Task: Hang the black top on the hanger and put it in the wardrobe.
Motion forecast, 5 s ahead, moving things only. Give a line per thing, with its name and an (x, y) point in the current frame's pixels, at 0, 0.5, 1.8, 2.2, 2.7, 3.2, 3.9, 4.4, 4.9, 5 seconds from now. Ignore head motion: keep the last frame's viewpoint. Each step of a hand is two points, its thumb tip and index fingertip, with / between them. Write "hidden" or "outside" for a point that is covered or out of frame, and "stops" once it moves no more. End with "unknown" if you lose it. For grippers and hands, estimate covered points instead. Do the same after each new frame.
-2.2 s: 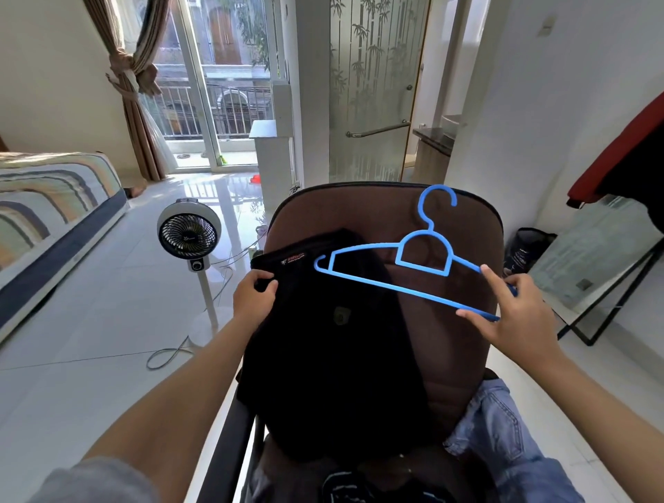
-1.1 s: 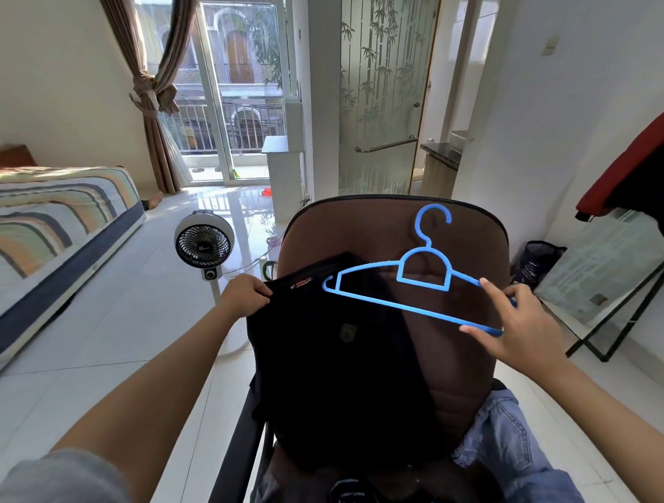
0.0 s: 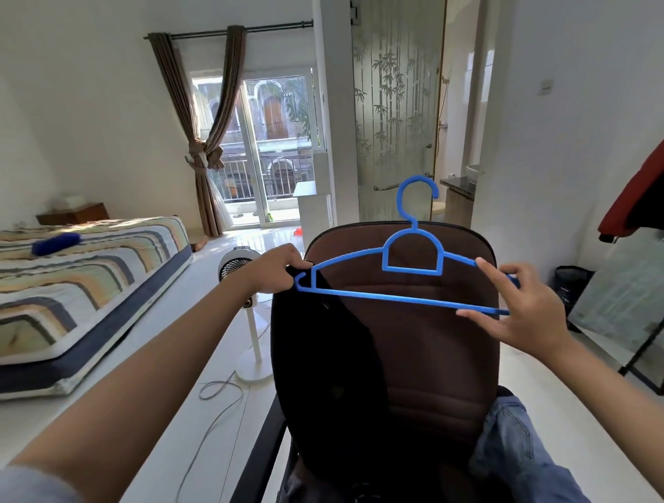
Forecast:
blue plastic hanger: (413, 261) (409, 264) (376, 226) (372, 221) (367, 234) (345, 231) (309, 253) (355, 252) (369, 243) (370, 240)
black long-sleeved top: (330, 386) (338, 389) (326, 346) (320, 349) (318, 369) (307, 369) (318, 382) (361, 380) (367, 376) (370, 376)
left hand: (287, 275)/(315, 266) (291, 277)/(314, 260) (326, 213)/(349, 211) (326, 208)/(345, 208) (329, 230)/(339, 224) (305, 225)/(313, 220) (272, 248)/(284, 240) (313, 254)/(325, 244) (305, 253)/(316, 244) (295, 255)/(305, 245)
right hand: (462, 309)/(481, 259) (459, 313)/(477, 264) (423, 275)/(452, 227) (418, 271)/(448, 219) (413, 285)/(436, 246) (389, 343)/(386, 322) (438, 282)/(440, 278) (420, 270)/(423, 235) (429, 236)/(427, 223) (433, 232)/(431, 217)

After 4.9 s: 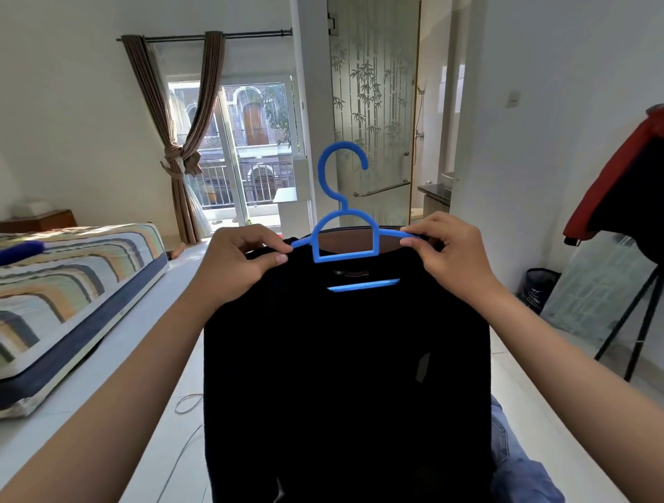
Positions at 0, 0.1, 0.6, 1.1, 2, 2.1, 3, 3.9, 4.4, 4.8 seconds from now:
blue plastic hanger: (345, 246) (347, 243) (330, 241) (344, 250) (433, 97) (437, 109) hidden hidden hidden hidden
black long-sleeved top: (345, 379) (348, 379) (336, 376) (349, 387) (423, 330) (427, 351) hidden hidden hidden hidden
left hand: (282, 257)/(292, 247) (271, 259)/(282, 249) (250, 258)/(258, 247) (265, 262)/(270, 251) (231, 178)/(233, 159) (223, 188)/(218, 169) outside unknown
right hand: (404, 239)/(401, 227) (408, 235)/(405, 221) (414, 235)/(409, 220) (392, 241)/(386, 233) (515, 77)/(513, 75) (533, 89)/(527, 87) unknown

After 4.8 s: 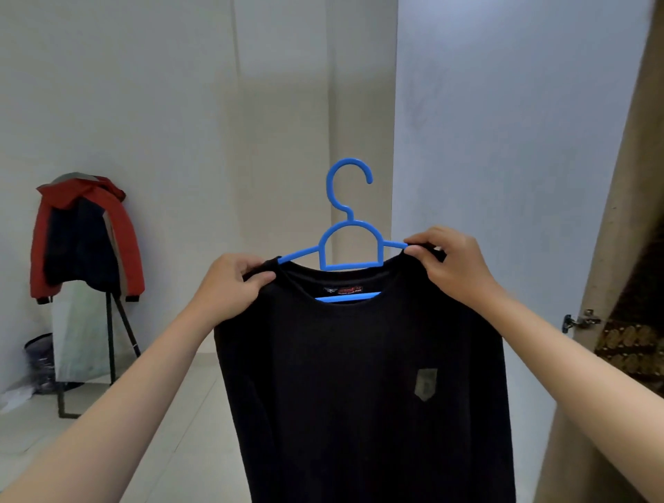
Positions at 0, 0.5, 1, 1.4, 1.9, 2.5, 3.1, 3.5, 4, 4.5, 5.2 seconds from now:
blue plastic hanger: (351, 256) (366, 239) (424, 239) (493, 228) (610, 182) outside outside outside outside outside outside
black long-sleeved top: (368, 392) (356, 372) (397, 372) (463, 353) (578, 302) (651, 277) outside outside outside outside outside
left hand: (271, 273)/(276, 281) (287, 259)/(289, 261) (350, 247)/(352, 240) (415, 243)/(417, 237) (519, 221)/(517, 198) (607, 188)/(608, 157) outside outside outside outside (474, 295)/(468, 273)
right hand: (409, 247)/(404, 242) (438, 231)/(428, 225) (422, 249)/(428, 221) (475, 245)/(469, 218) (581, 202)/(571, 178) outside outside outside outside outside (516, 260)/(525, 237)

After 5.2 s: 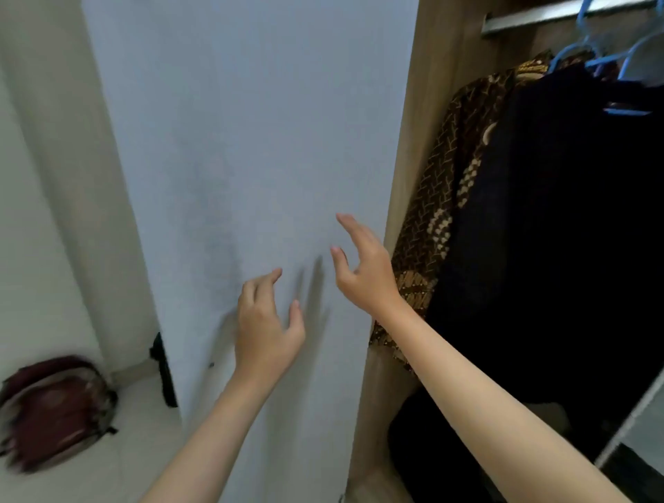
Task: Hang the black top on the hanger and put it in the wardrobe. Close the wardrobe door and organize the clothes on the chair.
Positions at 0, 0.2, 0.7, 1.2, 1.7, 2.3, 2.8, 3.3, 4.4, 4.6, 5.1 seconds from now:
wide white wardrobe door: (265, 207) (265, 207) (236, 190) (223, 241) (392, 253) (494, 200) (497, 216) (564, 259) hidden hidden hidden
left hand: (292, 305)/(279, 273) (190, 331)/(170, 297) (151, 315)/(149, 294) (182, 363)/(174, 342) (426, 468)/(454, 429) (583, 411)/(631, 345) (582, 398)/(627, 341) outside unknown
right hand: (334, 247)/(339, 215) (235, 263)/(227, 226) (103, 203)/(102, 159) (162, 220)/(163, 168) (490, 297)/(553, 223) outside outside outside unknown

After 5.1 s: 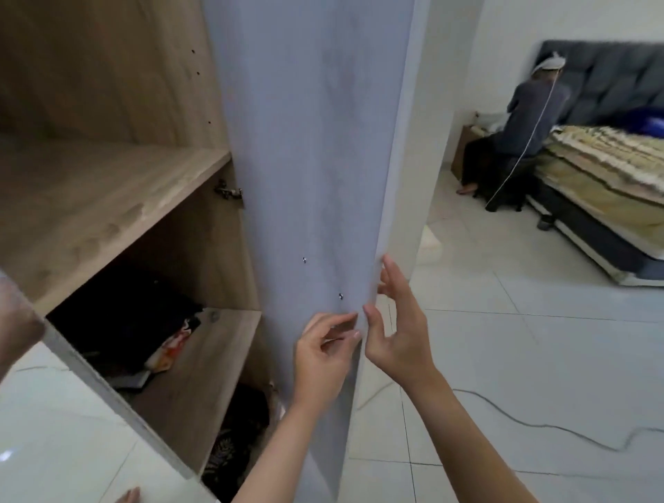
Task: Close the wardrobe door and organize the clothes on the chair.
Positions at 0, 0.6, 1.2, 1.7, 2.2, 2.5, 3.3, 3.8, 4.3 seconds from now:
narrow white wardrobe door: (316, 176) (333, 114) (308, 111) (446, 440) stops
left hand: (358, 333)/(356, 314) (402, 232)/(382, 175) (390, 215)/(378, 169) (415, 271)/(400, 237) outside/(656, 464) outside unknown
right hand: (371, 301)/(387, 256) (420, 215)/(458, 175) (408, 197)/(435, 157) (431, 253)/(453, 221) outside outside unknown

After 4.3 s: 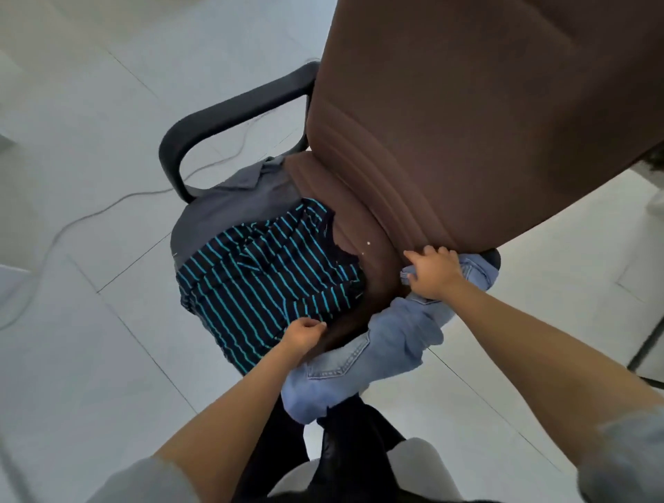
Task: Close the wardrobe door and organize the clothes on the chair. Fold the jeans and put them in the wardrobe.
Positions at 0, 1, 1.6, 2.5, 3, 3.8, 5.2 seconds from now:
blue jeans: (389, 337) (385, 333) (372, 347) (357, 392) outside hidden hidden
left hand: (325, 323)/(324, 331) (320, 329)/(303, 308) (314, 374)/(308, 365) (289, 400)/(271, 363) outside unknown
right hand: (410, 273)/(407, 251) (412, 268)/(420, 261) (420, 285)/(428, 282) (411, 322)/(404, 311) (312, 420)/(271, 392) unknown

